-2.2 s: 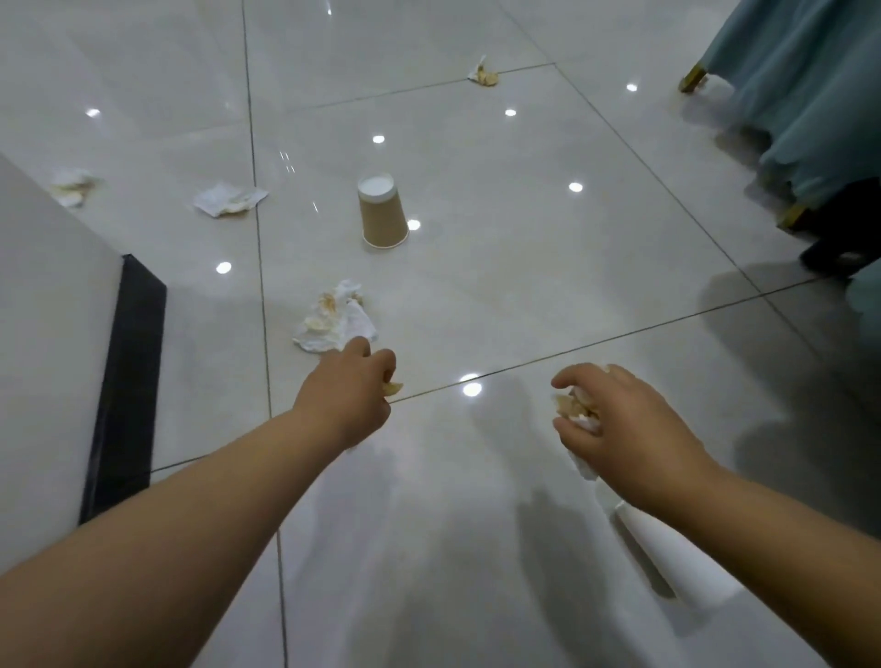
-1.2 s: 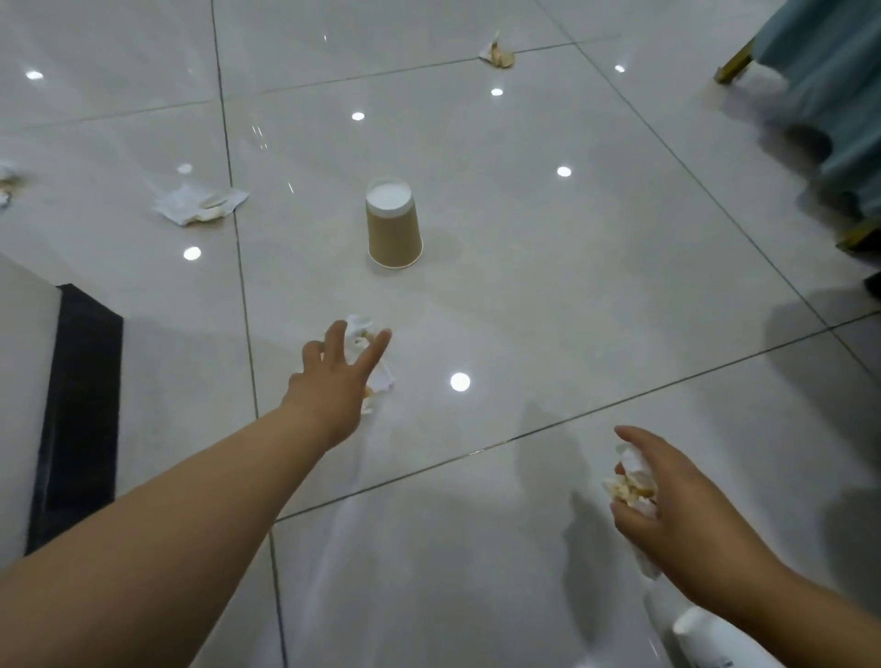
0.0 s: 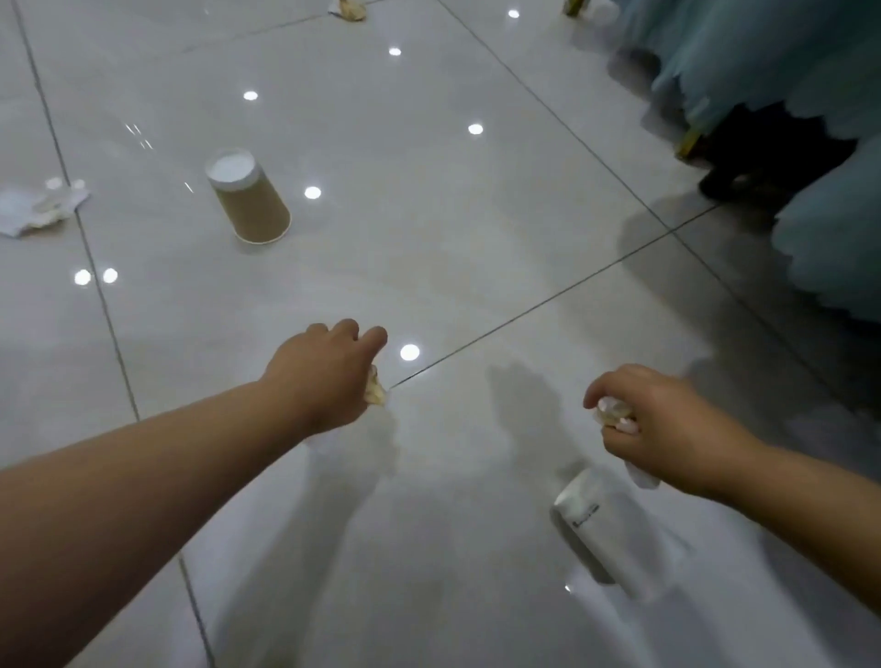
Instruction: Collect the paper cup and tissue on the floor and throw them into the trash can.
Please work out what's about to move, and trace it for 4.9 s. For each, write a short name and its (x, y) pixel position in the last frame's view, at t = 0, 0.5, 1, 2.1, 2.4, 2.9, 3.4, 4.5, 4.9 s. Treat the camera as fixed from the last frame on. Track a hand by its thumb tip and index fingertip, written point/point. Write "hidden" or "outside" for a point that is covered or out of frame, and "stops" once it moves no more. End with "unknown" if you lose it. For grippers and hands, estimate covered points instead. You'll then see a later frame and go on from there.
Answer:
crumpled stained tissue wad: (617, 417) (632, 482) (647, 545) (469, 310) (420, 277) (429, 304) (479, 355) (626, 478) (574, 519)
crumpled white stained tissue: (374, 387) (510, 413) (467, 423) (251, 310) (216, 248) (234, 229) (271, 301) (399, 430) (405, 443)
white paper cup: (615, 534) (615, 534) (576, 516) (485, 424) stops
brown paper cup: (249, 200) (249, 200) (249, 200) (249, 200) (249, 200) (264, 203) (347, 244) (536, 383) (484, 421)
left hand: (383, 381)/(371, 342) (453, 420)/(471, 384) (445, 412)/(455, 388) (276, 242)/(285, 212) (221, 207)/(232, 126) (242, 202)/(258, 156) (331, 246)/(337, 196) (423, 368)/(434, 376) (454, 363)/(436, 378)
right hand: (596, 425)/(578, 404) (725, 572)/(665, 472) (627, 469)/(616, 474) (444, 268)/(461, 286) (396, 240)/(411, 254) (404, 275)/(417, 288) (450, 315)/(456, 314) (587, 414)/(593, 415) (533, 491)/(524, 458)

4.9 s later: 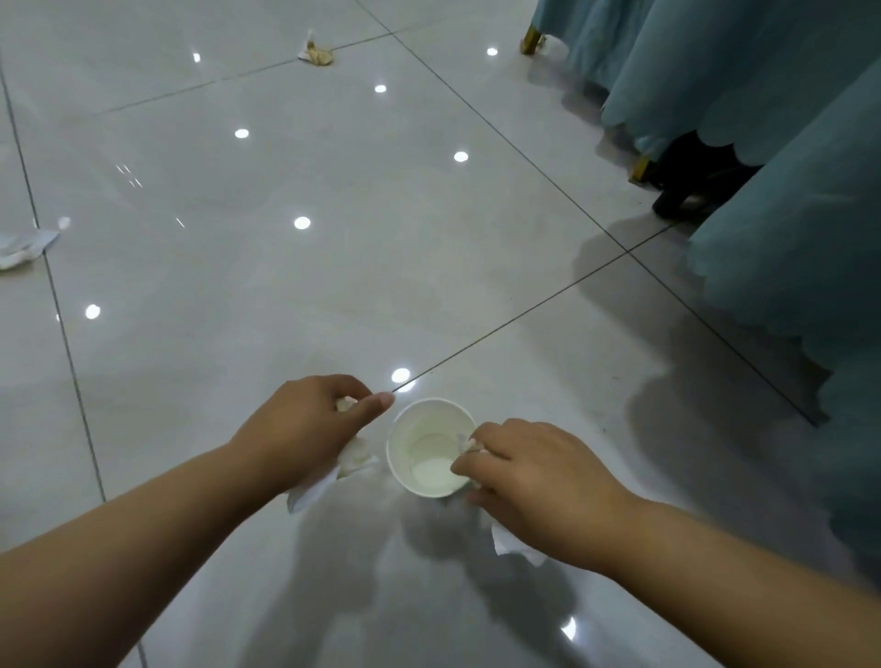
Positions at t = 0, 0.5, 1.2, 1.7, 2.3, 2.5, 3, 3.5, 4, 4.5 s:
crumpled stained tissue wad: (515, 544) (532, 487) (579, 534) outside hidden hidden hidden hidden hidden hidden
crumpled white stained tissue: (330, 472) (360, 514) outside hidden hidden hidden hidden hidden hidden hidden
white paper cup: (432, 452) (434, 452) (385, 577) hidden hidden hidden hidden hidden hidden hidden
brown paper cup: (432, 446) (435, 451) (391, 576) hidden hidden hidden hidden hidden hidden hidden
left hand: (392, 389)/(379, 405) (399, 423)/(389, 436) (274, 536)/(262, 583) unknown
right hand: (476, 516)/(466, 483) (487, 432)/(483, 385) (511, 393)/(527, 304) unknown

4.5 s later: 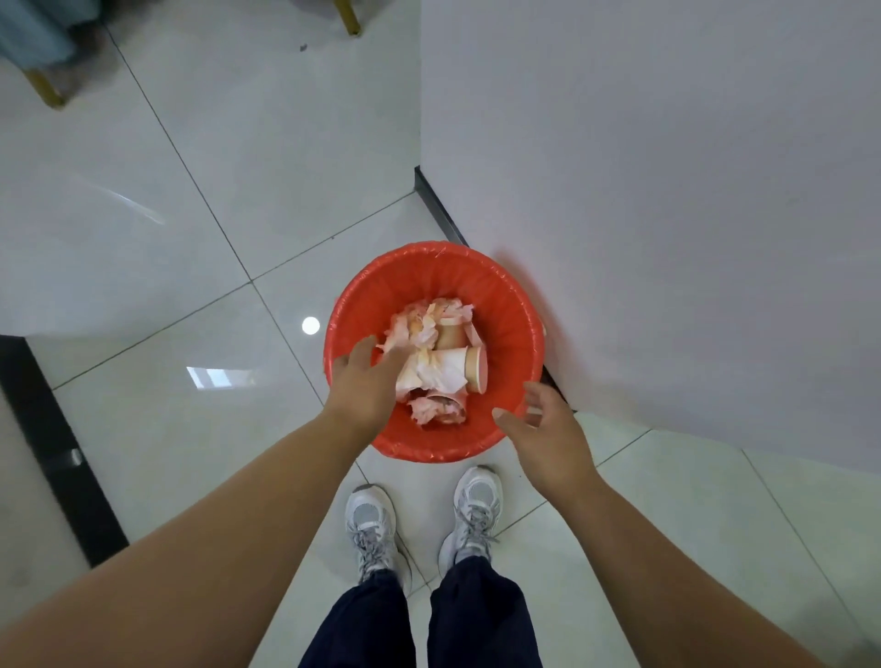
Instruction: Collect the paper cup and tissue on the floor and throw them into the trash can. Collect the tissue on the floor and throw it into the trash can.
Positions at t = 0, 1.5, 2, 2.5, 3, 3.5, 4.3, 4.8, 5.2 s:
yellow-brown soiled tissue: (504, 383) (504, 383) (504, 383) (503, 391) (544, 418) (550, 345) (492, 354) stops
left hand: (405, 333)/(377, 332) (526, 495)/(513, 480) (520, 476)/(520, 454) (513, 482)/(513, 460) (536, 492)/(535, 468) (554, 479)/(547, 466) (476, 418)/(468, 403) (449, 667)/(416, 602) unknown
right hand: (493, 405)/(508, 384) (532, 471)/(534, 466) (514, 420)/(505, 388) (523, 429)/(507, 409) (566, 440)/(562, 439) (570, 397)/(574, 401) (495, 384)/(495, 383) (608, 622)/(612, 599) unknown

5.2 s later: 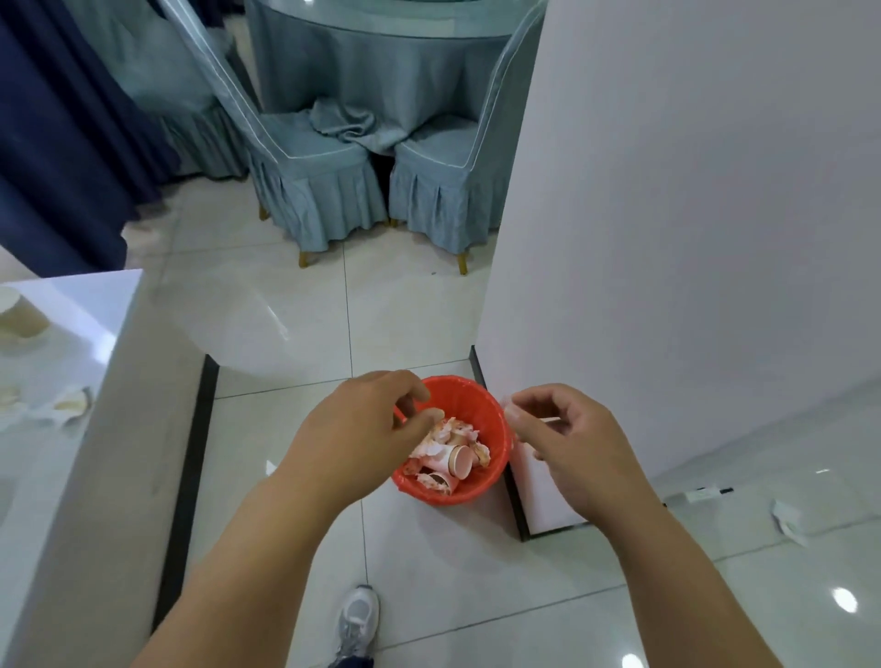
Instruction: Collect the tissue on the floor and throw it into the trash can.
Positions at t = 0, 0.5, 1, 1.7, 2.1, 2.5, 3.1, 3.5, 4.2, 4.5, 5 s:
left hand: (442, 404)/(434, 396) (613, 479)/(603, 475) outside outside outside outside outside outside outside outside/(873, 524) (782, 520)/(801, 524)
right hand: (506, 407)/(509, 399) (696, 540)/(703, 532) outside unknown

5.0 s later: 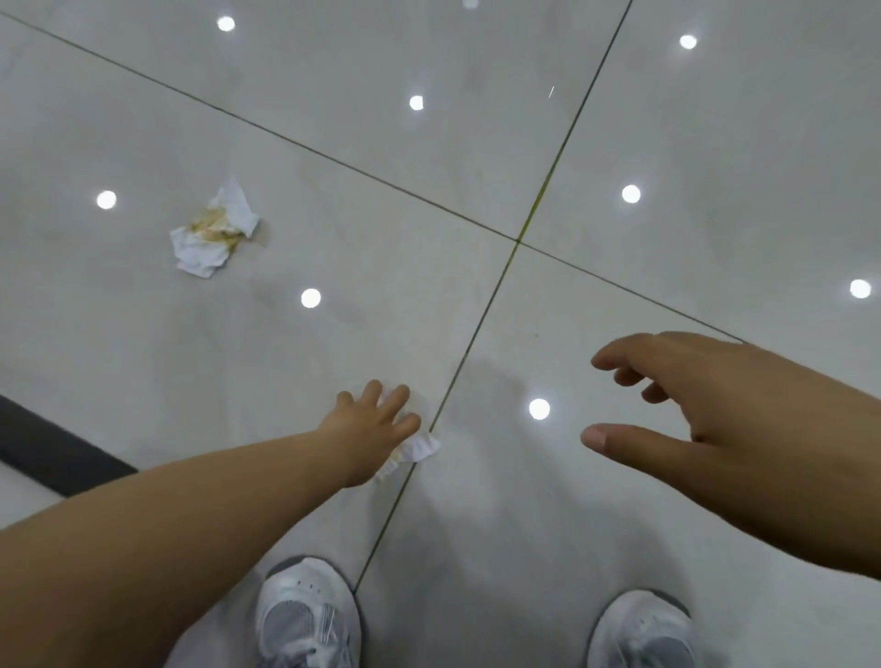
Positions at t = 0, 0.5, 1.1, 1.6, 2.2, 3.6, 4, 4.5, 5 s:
flat crumpled white tissue: (410, 449) (365, 333) (267, 244) (323, 261) (616, 247) (752, 363) (845, 383) hidden hidden
white tissue with yellow stain: (213, 229) (213, 229) (213, 229) (284, 238) (602, 234) (767, 364) (877, 383) hidden hidden
small yellow-stained tissue: hidden hidden hidden hidden hidden (830, 404) outside hidden hidden
left hand: (369, 451)/(410, 409) (338, 327)/(355, 316) (243, 265)/(249, 212) (289, 269)/(294, 247) (587, 230)/(601, 218) (779, 365)/(770, 351) outside/(859, 355) unknown
right hand: (586, 433)/(557, 341) (441, 384)/(461, 345) (326, 335)/(350, 310) (376, 327)/(396, 298) (694, 296)/(704, 269) (840, 405)/(814, 395) outside unknown

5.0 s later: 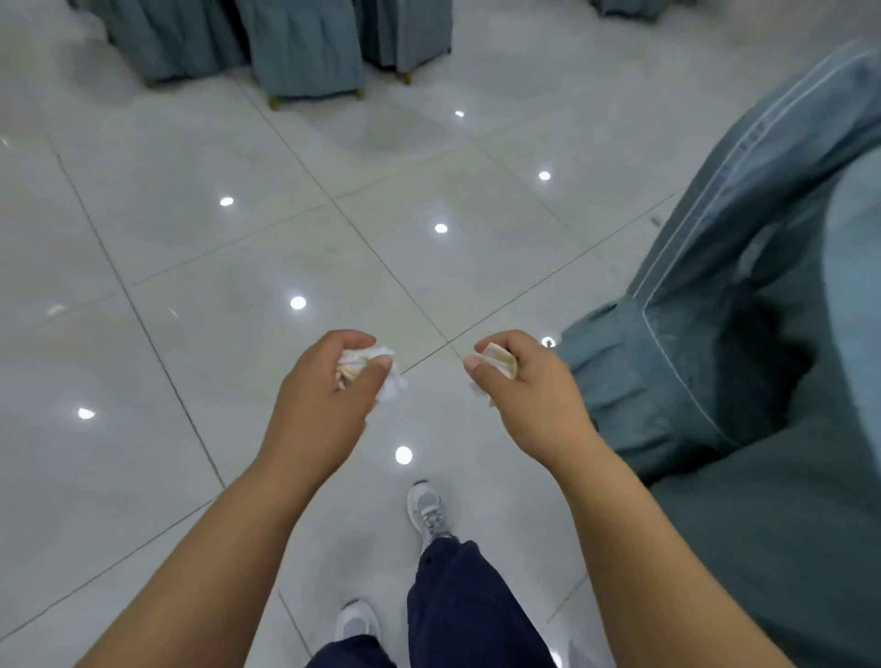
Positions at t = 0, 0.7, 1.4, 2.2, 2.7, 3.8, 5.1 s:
flat crumpled white tissue: (372, 372) outside outside outside outside hidden outside
white tissue with yellow stain: (358, 369) outside outside outside outside hidden outside
small yellow-stained tissue: (497, 362) outside outside outside hidden hidden hidden
left hand: (379, 349)/(376, 339) outside outside outside outside outside outside
right hand: (470, 354)/(474, 352) outside outside outside outside outside outside

